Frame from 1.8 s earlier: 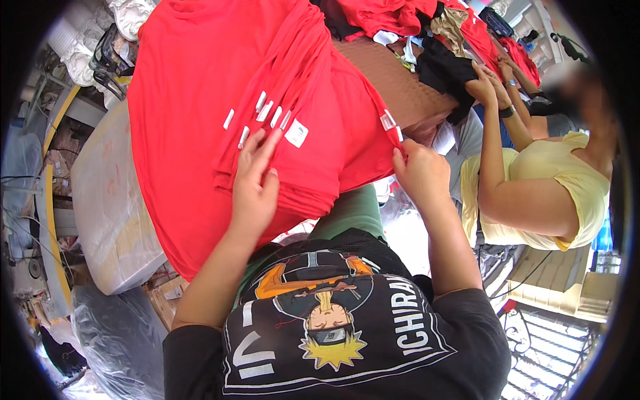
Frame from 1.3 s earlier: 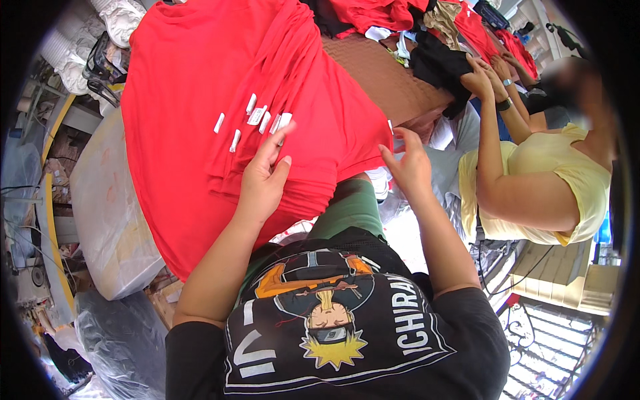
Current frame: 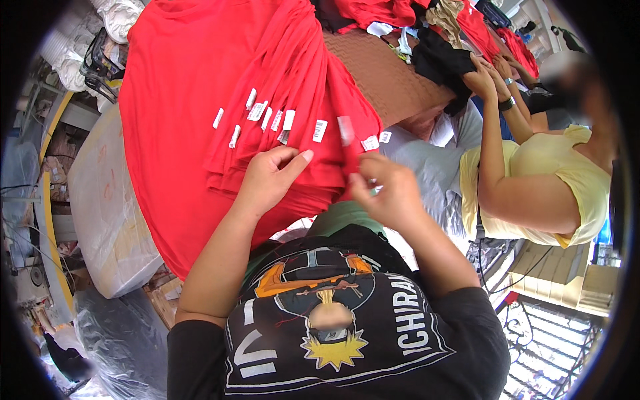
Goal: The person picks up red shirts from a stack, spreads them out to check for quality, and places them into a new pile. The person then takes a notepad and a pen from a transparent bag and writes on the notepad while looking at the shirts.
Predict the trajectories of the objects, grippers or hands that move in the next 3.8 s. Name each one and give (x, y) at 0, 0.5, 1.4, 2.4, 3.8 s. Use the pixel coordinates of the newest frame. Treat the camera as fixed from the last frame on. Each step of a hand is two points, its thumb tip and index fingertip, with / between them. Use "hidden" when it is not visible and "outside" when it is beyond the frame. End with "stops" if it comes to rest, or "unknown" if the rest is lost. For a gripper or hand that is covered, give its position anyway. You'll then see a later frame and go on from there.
stack of red shirts: (232, 115) (235, 114) (234, 113) (234, 95) (234, 95)
left hand: (311, 159)/(304, 160) (305, 156)/(301, 156) (309, 167)/(302, 162) (254, 99)/(237, 75) (243, 95)/(238, 83)
right hand: (354, 180)/(365, 181) (374, 156)/(385, 152) (372, 164)/(380, 169) (326, 131)/(332, 102) (323, 115)/(335, 76)

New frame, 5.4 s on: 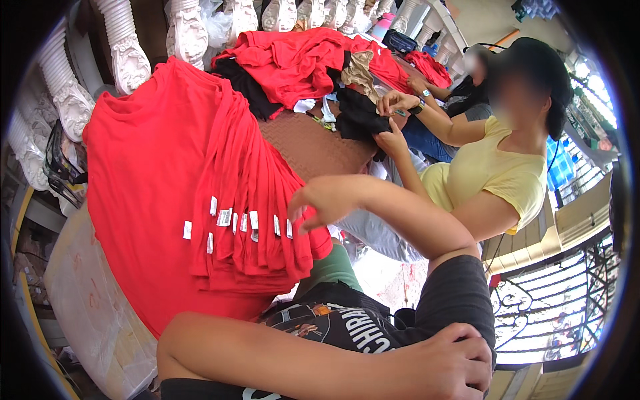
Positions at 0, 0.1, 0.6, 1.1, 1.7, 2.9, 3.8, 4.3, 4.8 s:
stack of red shirts: (188, 192) (188, 192) (188, 192) (188, 192) (188, 192) (187, 208) (192, 213) (190, 213) (191, 219)
left hand: outside outside (356, 399)/(384, 378) unknown
right hand: (303, 233)/(294, 219) (307, 209)/(300, 195) (281, 196)/(261, 150) (259, 203)/(249, 154) (327, 194)/(339, 187) (288, 253)/(284, 247) (324, 231)/(324, 224) (353, 218)/(354, 213) (279, 254)/(291, 241)

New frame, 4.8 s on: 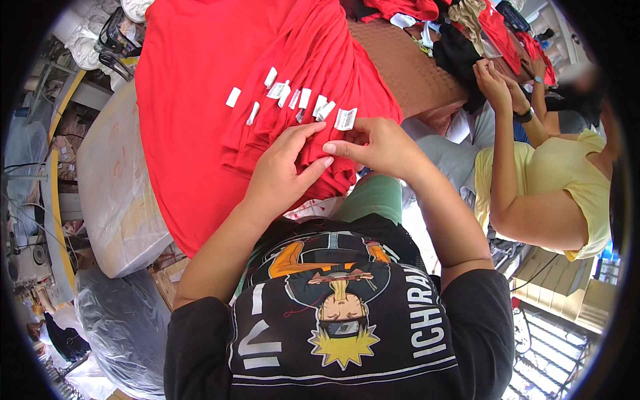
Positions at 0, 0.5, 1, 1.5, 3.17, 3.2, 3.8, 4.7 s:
left hand: (326, 162)/(321, 127) (317, 157)/(317, 134) (351, 191)/(349, 168) (339, 166)/(327, 145) (306, 139)/(305, 134) (302, 140)/(301, 136) (336, 151)/(329, 131) (293, 177)/(295, 165)
right hand: (330, 148)/(350, 143) (409, 145)/(413, 144) (353, 141)/(354, 145) (381, 104)/(379, 102) (373, 275)/(327, 213) (374, 256)/(335, 194) (380, 140)/(377, 125) (390, 147)/(386, 128)

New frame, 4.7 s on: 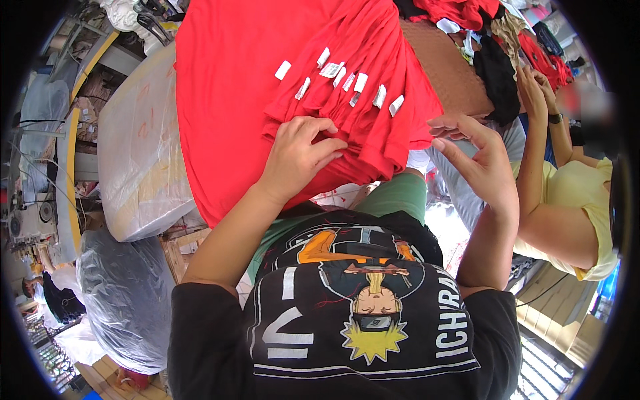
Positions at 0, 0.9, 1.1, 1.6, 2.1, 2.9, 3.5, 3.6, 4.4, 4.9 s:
left hand: (333, 158)/(339, 146) (191, 222)/(176, 219) (156, 254)/(151, 265) (397, 165)/(411, 161) (398, 144)/(390, 125) (395, 160)/(390, 147) (404, 227)/(414, 211) (396, 195)/(401, 176) (369, 157)/(363, 139) (405, 175)/(409, 161)
right hand: (436, 143)/(435, 125) (410, 119)/(403, 104) (415, 101)/(410, 88) (422, 146)/(431, 136) (394, 196)/(385, 185) (415, 149)/(433, 142) (448, 136)/(453, 132) (447, 136)/(455, 134) (448, 144)/(460, 149) (434, 140)/(442, 140)

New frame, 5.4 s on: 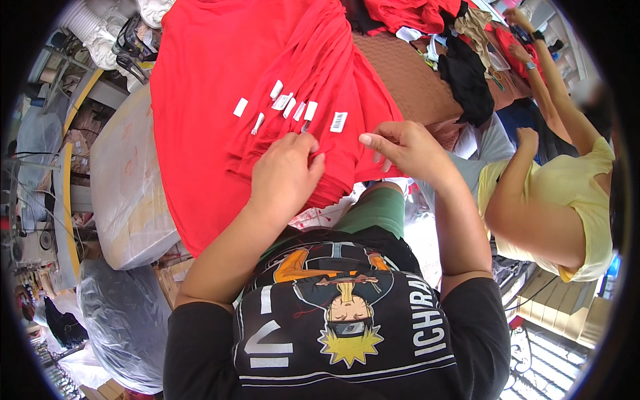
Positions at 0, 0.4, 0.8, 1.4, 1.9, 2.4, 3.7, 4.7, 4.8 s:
left hand: (321, 160)/(316, 146) (321, 161)/(314, 147) (363, 186)/(362, 173) (326, 150)/(321, 142) (287, 147)/(279, 135) (326, 162)/(323, 145) (292, 140)/(280, 118) (277, 129)/(270, 118) (278, 124)/(273, 116)
right hand: (363, 141)/(375, 149) (423, 141)/(433, 143) (357, 142)/(373, 151) (349, 138)/(358, 147) (389, 131)/(400, 130) (380, 129)/(398, 130) (423, 132)/(431, 130) (327, 134)/(336, 136) (322, 129)/(331, 138)

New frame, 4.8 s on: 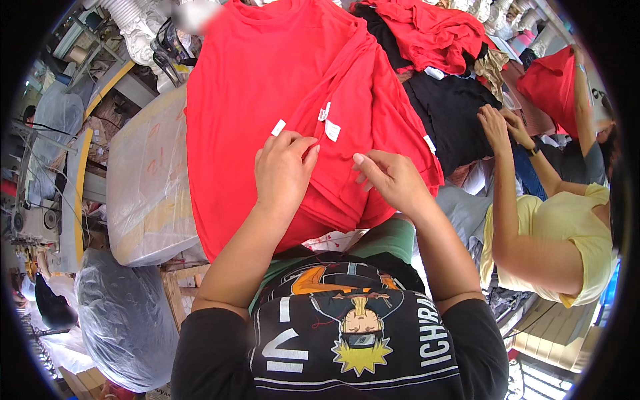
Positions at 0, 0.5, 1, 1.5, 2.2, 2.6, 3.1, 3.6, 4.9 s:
stack of red shirts: (300, 118) (301, 120) (297, 120) (298, 121) (299, 120) (299, 125) (300, 126) (296, 114) (258, 93)
left hand: (315, 149)/(311, 141) (378, 187)/(379, 172) (349, 163)/(346, 153) (300, 172)/(291, 157) (300, 154)/(295, 146) (286, 174)/(276, 158) (383, 212)/(385, 193) (218, 116)/(195, 108) (118, 103)/(134, 90)
right hand: (357, 160)/(361, 168) (378, 146)/(385, 161) (378, 153)/(377, 144) (416, 149)/(419, 138) (379, 161)/(378, 154) (454, 156)/(455, 146) (378, 159)/(378, 154) (371, 84)/(397, 58) outside

